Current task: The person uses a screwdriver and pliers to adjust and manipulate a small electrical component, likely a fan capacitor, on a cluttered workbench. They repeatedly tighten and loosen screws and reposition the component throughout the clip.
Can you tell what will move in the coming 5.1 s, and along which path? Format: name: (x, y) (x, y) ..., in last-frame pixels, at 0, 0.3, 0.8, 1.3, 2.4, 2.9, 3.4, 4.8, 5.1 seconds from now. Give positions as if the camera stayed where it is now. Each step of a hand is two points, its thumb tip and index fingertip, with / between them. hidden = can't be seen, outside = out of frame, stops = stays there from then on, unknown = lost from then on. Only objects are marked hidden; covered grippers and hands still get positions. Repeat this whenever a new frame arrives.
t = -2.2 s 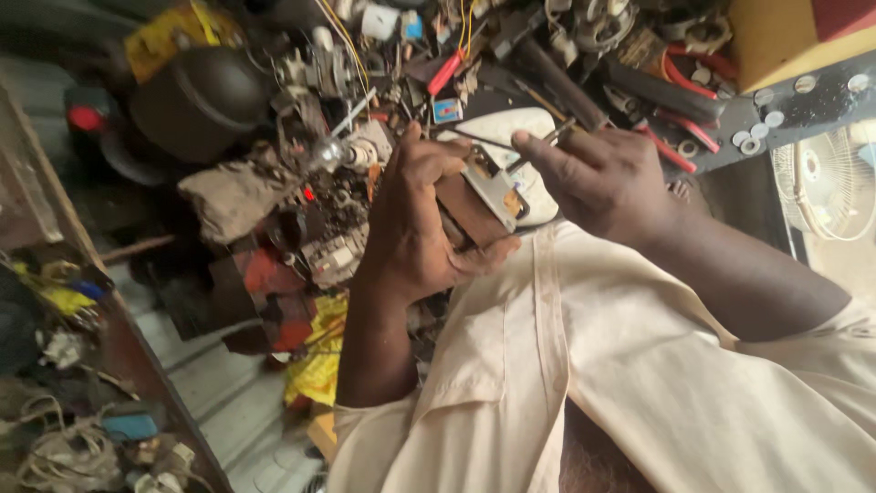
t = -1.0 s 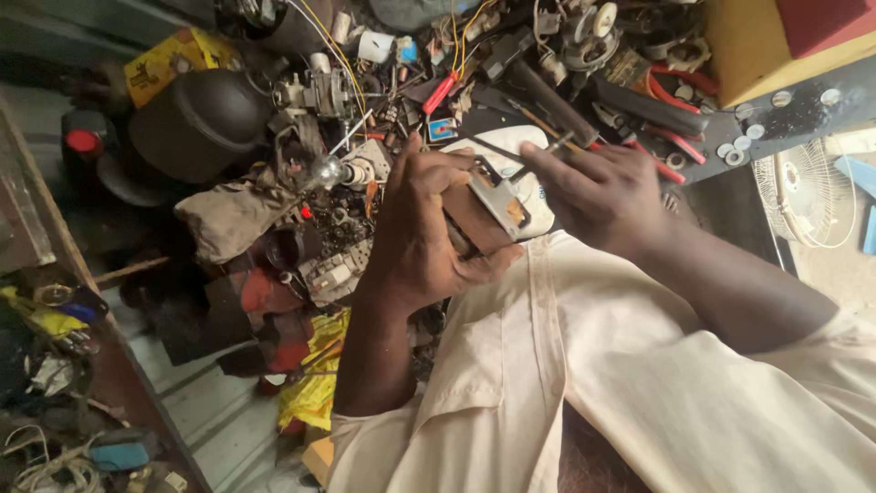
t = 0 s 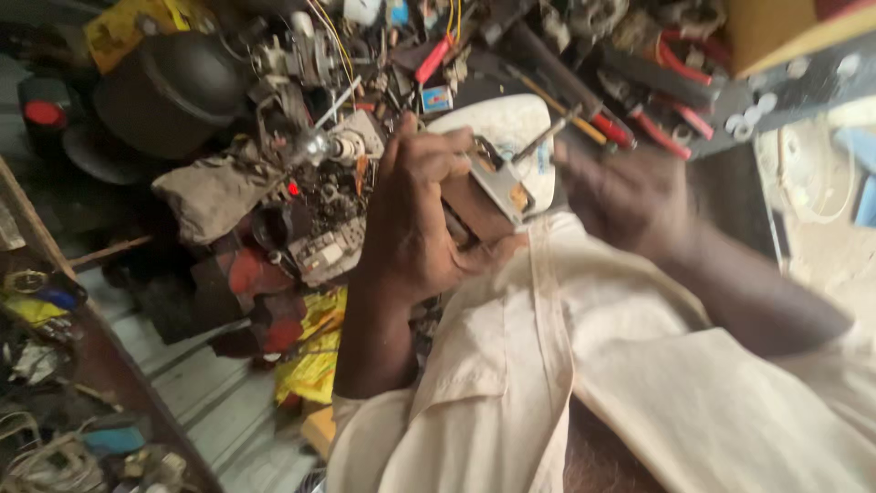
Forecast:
flat metal file: (545, 159) (522, 175) (533, 147) (521, 147) (526, 189) (497, 133) (482, 136) (514, 191) (505, 192)
right hand: (571, 176)/(555, 144) (558, 193)/(546, 160) (571, 193)/(561, 150) (569, 199)/(555, 148) (582, 251)/(563, 191) (549, 207)/(526, 144) (529, 214)/(506, 145) (532, 194)/(528, 179) (533, 198)/(522, 180)

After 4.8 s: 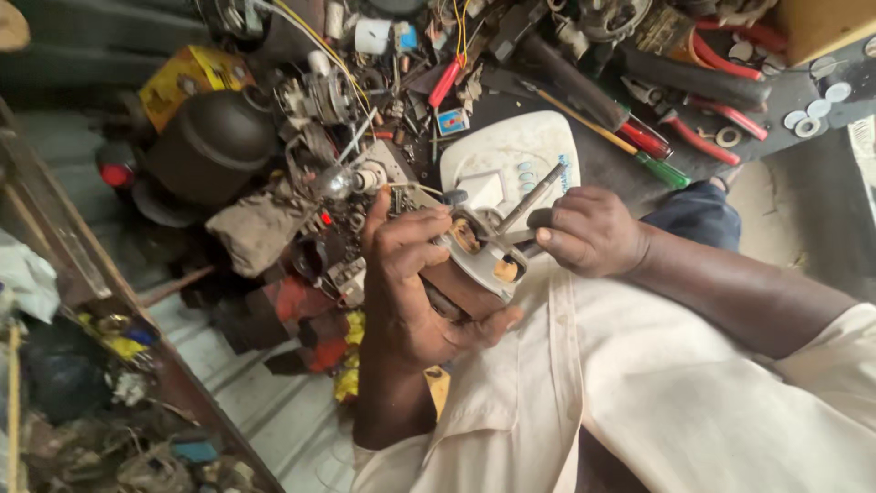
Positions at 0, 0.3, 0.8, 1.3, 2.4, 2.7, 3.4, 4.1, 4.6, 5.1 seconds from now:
small electric motor with metal shaft: (474, 270) (473, 264) (474, 272) (476, 247) (476, 244) (473, 243) (492, 251) (485, 255) stops
flat metal file: (523, 236) (515, 235) (582, 222) (645, 122) (556, 102) (565, 135) (564, 104) (629, 128) (594, 176) (579, 164)
left hand: (523, 310)/(439, 243) (517, 307)/(435, 239) (518, 310)/(435, 252) (473, 348)/(405, 300) (428, 300)/(421, 292) (419, 298)/(422, 296) (542, 289)/(479, 230) (531, 299)/(462, 237) (438, 321)/(416, 309) (432, 303)/(423, 298)
right hand: (543, 233)/(535, 226) (546, 234)/(530, 225) (584, 254)/(548, 215) (572, 153)/(574, 152) (557, 136)/(562, 152) (569, 151)/(557, 139) (545, 140)/(563, 137) (563, 167)/(567, 150) (559, 157)/(561, 161) (554, 159)/(568, 159)

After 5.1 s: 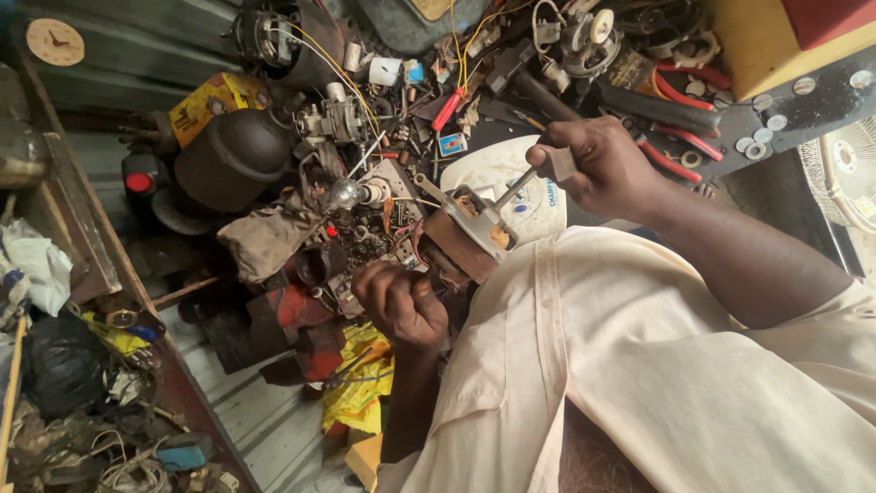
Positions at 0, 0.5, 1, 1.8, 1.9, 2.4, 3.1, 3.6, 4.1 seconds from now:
small electric motor with metal shaft: (469, 237) (467, 234) (472, 231) (470, 243) (473, 243) (478, 244) (476, 247) stops
flat metal file: (560, 163) (549, 131) (597, 120) (560, 198) (576, 201) (589, 186) (589, 198) (560, 205) (566, 200)
left hand: (423, 275)/(415, 275) (452, 297)/(379, 264) (521, 257)/(441, 202) (512, 268)/(447, 211) (513, 267)/(452, 213) (512, 271)/(457, 213) (514, 272)/(454, 217) (514, 275)/(457, 217) (515, 277)/(462, 221)
right hand: (539, 157)/(551, 159) (527, 155)/(555, 171) (598, 174)/(592, 172) (610, 219)/(597, 200) (623, 208)/(607, 192) (645, 177)/(613, 174) (651, 198)/(619, 189) (615, 177)/(596, 182) (610, 159)/(589, 159)

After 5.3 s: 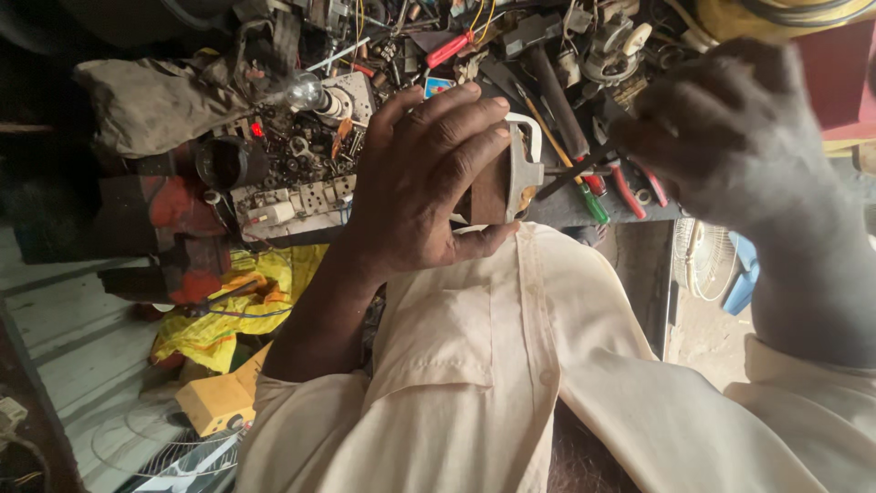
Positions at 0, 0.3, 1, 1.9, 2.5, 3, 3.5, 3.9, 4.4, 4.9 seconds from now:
flat metal file: (578, 170) (594, 165) (581, 180) (586, 176) (590, 164) (583, 169) (575, 195) (585, 196) (582, 184) (588, 183)
left hand: (519, 223)/(503, 129) (520, 220)/(500, 129) (521, 225)/(506, 131) (519, 216)/(502, 121) (509, 206)/(496, 114) (516, 214)/(496, 120) (516, 215)/(495, 122) (516, 217)/(498, 125) (518, 215)/(502, 121) (522, 210)/(498, 117)
right hand: (646, 129)/(618, 127) (673, 155)/(656, 142) (615, 212)/(606, 183) (637, 207)/(622, 180) (630, 200)/(612, 169) (614, 205)/(631, 179) (620, 214)/(609, 188) (634, 216)/(619, 185) (623, 208)/(611, 179) (616, 207)/(614, 179)

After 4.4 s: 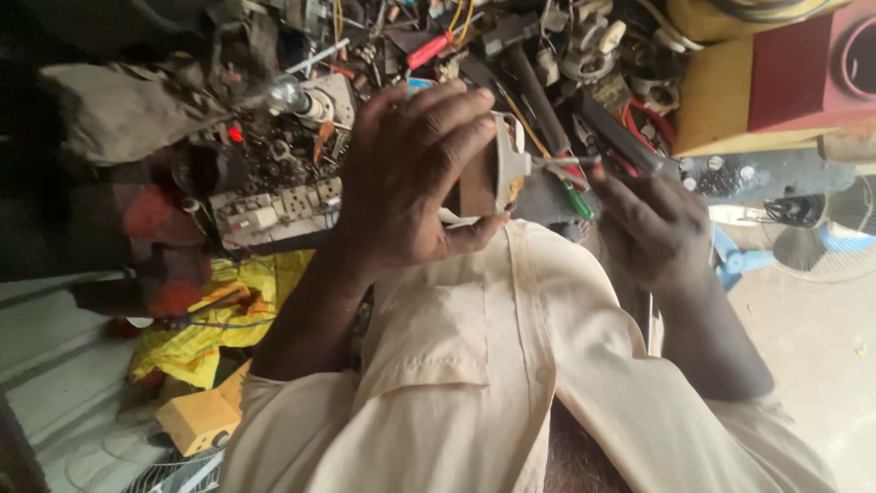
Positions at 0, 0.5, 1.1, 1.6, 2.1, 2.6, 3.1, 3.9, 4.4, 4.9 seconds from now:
small electric motor with metal shaft: (487, 167) (488, 163) (486, 158) (488, 153) (478, 149) (487, 133) (489, 132) (495, 144) (487, 141) (484, 150)
flat metal file: (571, 178) (576, 178) (563, 150) (579, 170) (666, 139) (610, 96) (532, 63) stops
red-handled cutting pliers: (646, 118) (646, 118) (646, 118) (646, 118) (646, 118) (646, 118) (646, 118) (639, 105) (694, 114) (665, 118)
left hand: (509, 212)/(490, 119) (512, 206)/(487, 114) (511, 202)/(487, 106) (512, 200)/(487, 103) (500, 190)/(468, 103) (505, 178)/(479, 85) (506, 180)/(482, 87) (514, 193)/(491, 98) (508, 186)/(479, 95) (509, 199)/(476, 103)
right hand: (610, 203)/(598, 175) (604, 202)/(600, 175) (593, 183)/(592, 156) (597, 193)/(600, 166) (659, 190)/(663, 171) (599, 144)/(616, 105) (642, 122)/(645, 111) (635, 109)/(630, 120) (712, 134)/(699, 152) (651, 153)/(642, 117)

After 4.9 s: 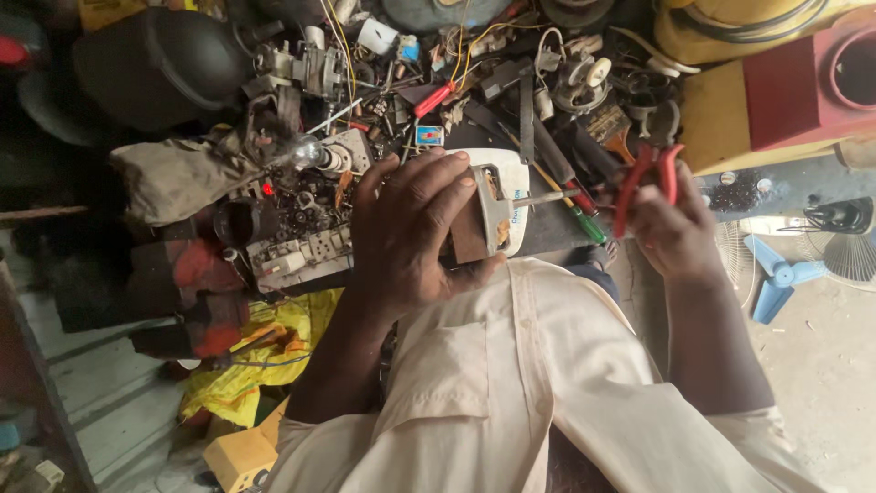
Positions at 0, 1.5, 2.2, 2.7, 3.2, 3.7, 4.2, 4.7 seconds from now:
red-handled cutting pliers: (653, 164) (539, 208) (542, 209) (551, 186) (553, 170) (564, 173) (549, 213) (560, 166)
left hand: (505, 255)/(464, 179) (514, 271)/(470, 195) (511, 272)/(473, 194) (516, 268)/(472, 188) (515, 269)/(469, 189) (515, 270)/(471, 188) (510, 265)/(468, 190) (512, 264)/(467, 189)
right hand: (648, 191)/(638, 157) (529, 221)/(529, 203) (535, 221)/(539, 209) (538, 215)/(533, 202) (543, 206)/(534, 183) (551, 200)/(543, 179) (549, 232)/(534, 219) (541, 199)/(542, 190)

